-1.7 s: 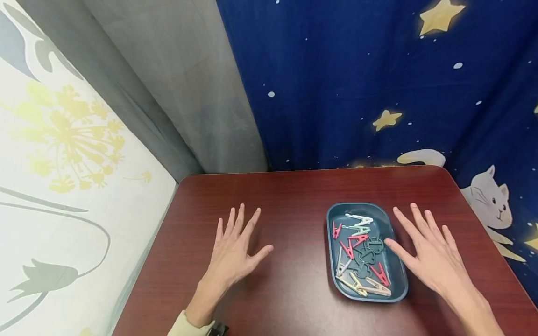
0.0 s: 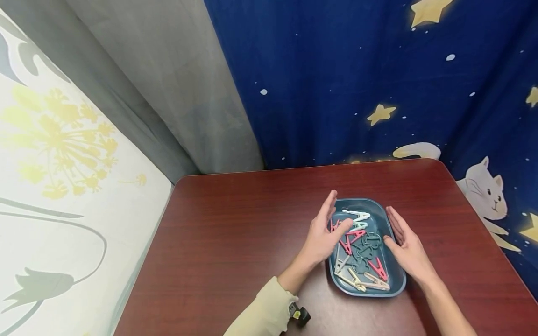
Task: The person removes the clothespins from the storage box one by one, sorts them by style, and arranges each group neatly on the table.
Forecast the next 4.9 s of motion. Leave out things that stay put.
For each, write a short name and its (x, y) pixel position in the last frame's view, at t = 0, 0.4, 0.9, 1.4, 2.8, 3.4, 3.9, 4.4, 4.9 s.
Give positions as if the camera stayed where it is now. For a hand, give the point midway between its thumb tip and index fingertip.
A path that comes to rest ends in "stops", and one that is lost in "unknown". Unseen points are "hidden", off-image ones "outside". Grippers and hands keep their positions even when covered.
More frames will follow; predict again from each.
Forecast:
red clothespin: (379, 269) (379, 269) (379, 269) (379, 269) (383, 272) (383, 269) (352, 230) (309, 203) (291, 200)
left hand: (339, 205) (359, 213) (372, 229) (378, 248) (379, 262) (376, 256) (343, 220) (299, 197) (280, 197)

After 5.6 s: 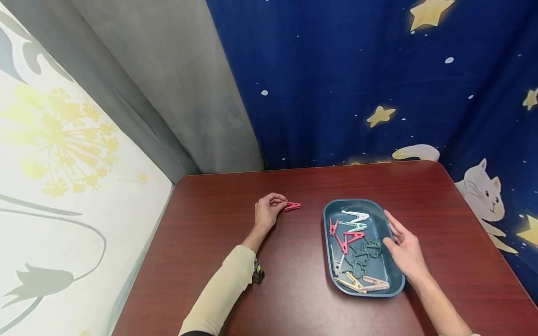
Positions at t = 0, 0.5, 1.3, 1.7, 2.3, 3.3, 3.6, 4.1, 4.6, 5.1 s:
red clothespin: (355, 237) (355, 237) (355, 237) (355, 237) hidden (357, 236) (360, 237) (360, 236) (361, 227) (367, 222)
left hand: (282, 201) (282, 200) (289, 175) (331, 186) (357, 211) (354, 234) (355, 237) (357, 236) (359, 226) (364, 220)

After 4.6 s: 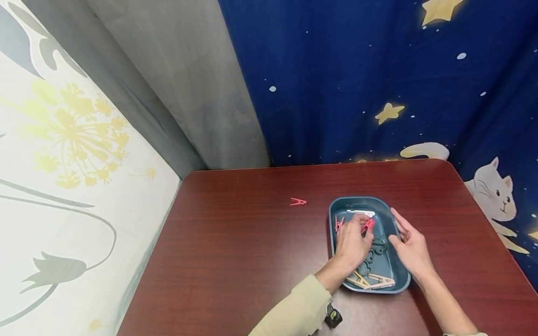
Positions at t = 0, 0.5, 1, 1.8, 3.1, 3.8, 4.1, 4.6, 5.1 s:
red clothespin: (368, 225) (374, 220) (365, 204) (311, 190) (299, 213) (300, 218) stops
left hand: (366, 225) (371, 218) (362, 204) (308, 190) (293, 213) (294, 218) (294, 218) (298, 204) (322, 186)

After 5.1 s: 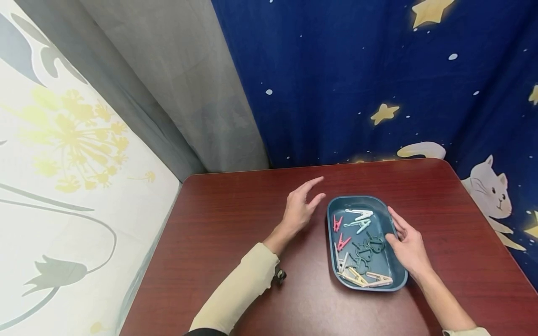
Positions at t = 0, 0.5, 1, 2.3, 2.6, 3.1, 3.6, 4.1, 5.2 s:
red clothespin: (337, 223) (337, 223) (337, 223) (337, 226) (341, 231) (356, 227) (355, 214) (335, 201) (298, 221)
left hand: (320, 186) (345, 195) (348, 204) (346, 221) (343, 222) (350, 221) (347, 210) (327, 198) (288, 219)

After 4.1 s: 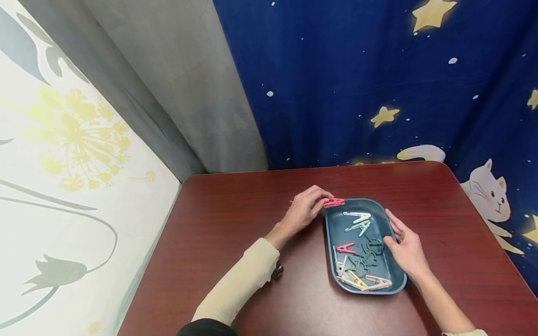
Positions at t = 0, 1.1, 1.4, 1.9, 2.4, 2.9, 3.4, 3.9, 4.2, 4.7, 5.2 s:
red clothespin: (335, 203) (297, 222) (297, 232) (297, 236) stops
left hand: (326, 200) (288, 220) (287, 230) (287, 233) (287, 233) (287, 233) (287, 234) (286, 222) (300, 204) (337, 190) (367, 211)

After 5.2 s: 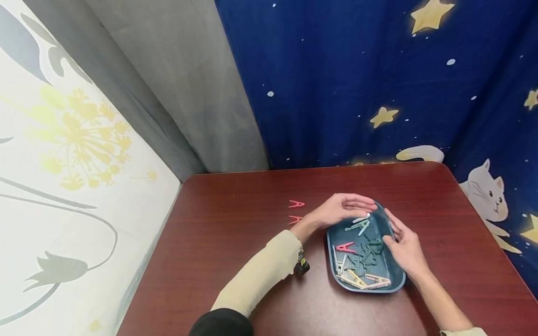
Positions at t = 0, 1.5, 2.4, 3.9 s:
red clothespin: (345, 247) (345, 247) (342, 251) (342, 234)
left hand: (367, 211) (352, 244) (347, 247) (339, 231)

